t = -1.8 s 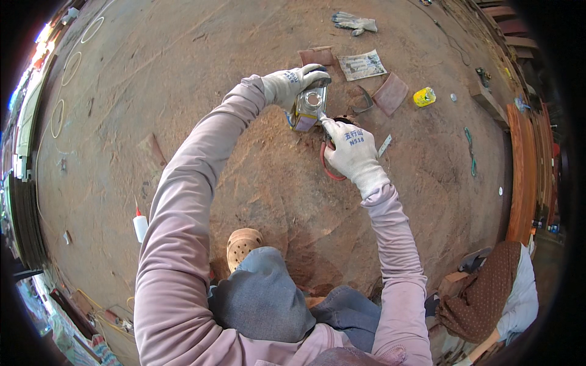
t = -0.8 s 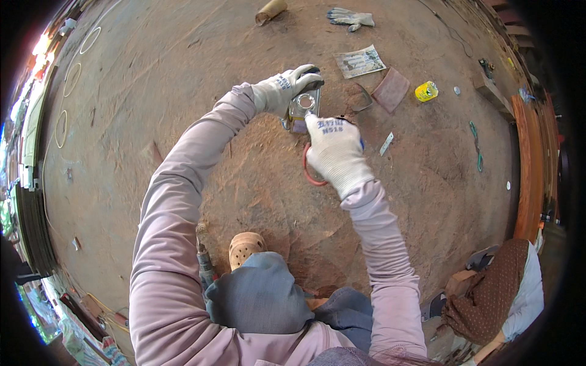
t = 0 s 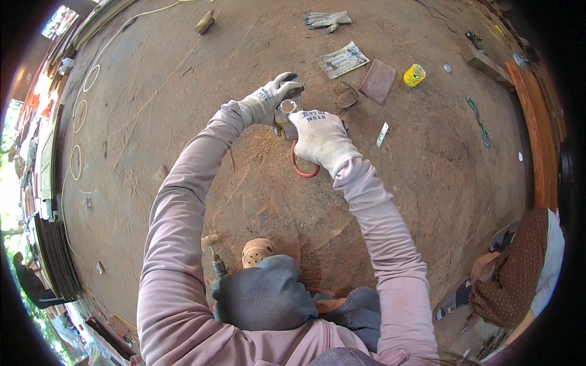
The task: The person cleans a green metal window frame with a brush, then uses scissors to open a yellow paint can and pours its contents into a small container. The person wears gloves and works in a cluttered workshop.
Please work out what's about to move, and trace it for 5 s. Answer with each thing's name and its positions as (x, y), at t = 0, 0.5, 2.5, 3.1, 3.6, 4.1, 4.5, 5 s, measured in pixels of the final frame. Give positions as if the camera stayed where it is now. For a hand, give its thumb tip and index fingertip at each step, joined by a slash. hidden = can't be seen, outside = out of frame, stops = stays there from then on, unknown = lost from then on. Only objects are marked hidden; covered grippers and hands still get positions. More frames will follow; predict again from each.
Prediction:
yellow rectangular metal can: (287, 113) (288, 113) (296, 104) stops
red-handled scissors: (299, 154) (291, 152) (372, 187) (449, 184) (444, 173) stops
left hand: (281, 129)/(302, 86) (277, 130)/(301, 86) (326, 181)/(309, 155) (397, 204)/(403, 183) (405, 180)/(408, 160) (407, 178)/(409, 159) stops
right hand: (303, 140)/(299, 123) (290, 147)/(292, 128) (359, 174)/(368, 163) (447, 182)/(453, 183) (479, 140)/(482, 140) (478, 145)/(482, 144) (482, 141)/(487, 140) (477, 141)/(477, 140)

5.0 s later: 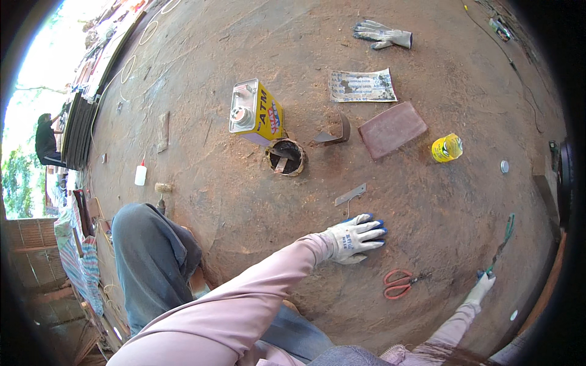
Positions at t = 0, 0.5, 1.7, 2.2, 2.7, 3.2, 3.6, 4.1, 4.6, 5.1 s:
yellow rectangular metal can: (256, 113) (256, 113) (256, 113) (256, 113) (278, 110) (272, 111) (270, 111) (273, 111) (267, 110) (270, 107)
large green-handled shears: (501, 247) (380, 220) (265, 220) (275, 206) (263, 141) (260, 138) (260, 137) (267, 138) (269, 143) (269, 148)
left hand: (362, 258)/(381, 243) (370, 231)/(386, 215) (269, 200)/(296, 216) (256, 183)/(233, 119) (280, 131)/(284, 85) (284, 137)/(267, 81) (282, 133)/(266, 80) (282, 129)/(276, 82) (280, 134)/(264, 80) (263, 91)/(286, 86)
right hand: (486, 269)/(486, 267) (381, 248)/(400, 242) (326, 214)/(339, 204) (285, 191)/(323, 171) (271, 167)/(307, 125) (269, 167)/(304, 136) (273, 166)/(302, 135) (279, 163)/(302, 135) (285, 168)/(300, 142) (270, 168)/(292, 149)

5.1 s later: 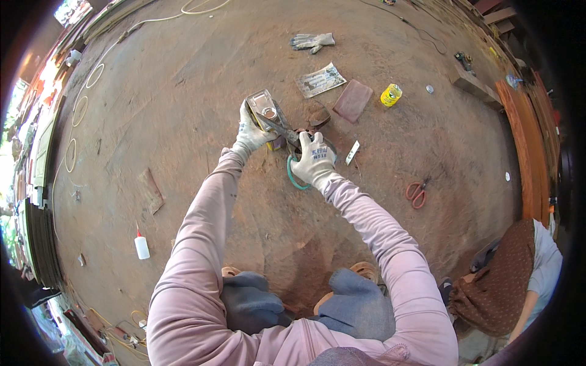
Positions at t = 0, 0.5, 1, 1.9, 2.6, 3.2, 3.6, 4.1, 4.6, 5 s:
large green-handled shears: (292, 138) (300, 120) (299, 119) (304, 117) (302, 116) (301, 117) (302, 125) (296, 132) (292, 137) (297, 130)
left hand: (258, 105)/(266, 100) (282, 136)/(252, 100) (282, 136)/(250, 100) (280, 138)/(251, 98) (278, 137)/(255, 95) (279, 138)/(255, 95) (278, 136)/(255, 94) (277, 136)/(253, 95) (272, 125)/(263, 98) (275, 132)/(255, 94)
right hand: (294, 158)/(304, 136) (305, 138)/(308, 110) (308, 136)/(309, 107) (315, 133)/(312, 104) (314, 132)/(310, 106) (316, 132)/(308, 107) (315, 140)/(311, 117) (305, 149)/(309, 129) (294, 156)/(305, 135) (304, 146)/(311, 127)

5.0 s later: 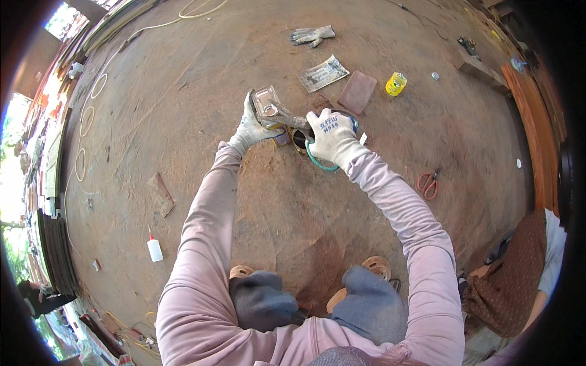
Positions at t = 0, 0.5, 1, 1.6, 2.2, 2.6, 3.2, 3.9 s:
yellow rectangular metal can: (269, 113) (270, 111) (275, 117) (281, 122) stops
large green-handled shears: (302, 125) (294, 135) (304, 126) (313, 127) (313, 140) (392, 195) (420, 211) (437, 187)
left hand: (280, 128)/(258, 92) (281, 124)/(258, 94) (294, 127)/(237, 111) (276, 131)/(263, 104) (275, 127)/(250, 109) (281, 205)/(266, 193) (268, 246)/(262, 236) (252, 260)/(247, 243)
right hand: (309, 141)/(315, 122) (298, 152)/(307, 130) (304, 147)/(318, 118) (310, 147)/(327, 126) (304, 146)/(323, 141) (380, 201)/(397, 191) (412, 218)/(430, 207) (418, 213)/(426, 198)

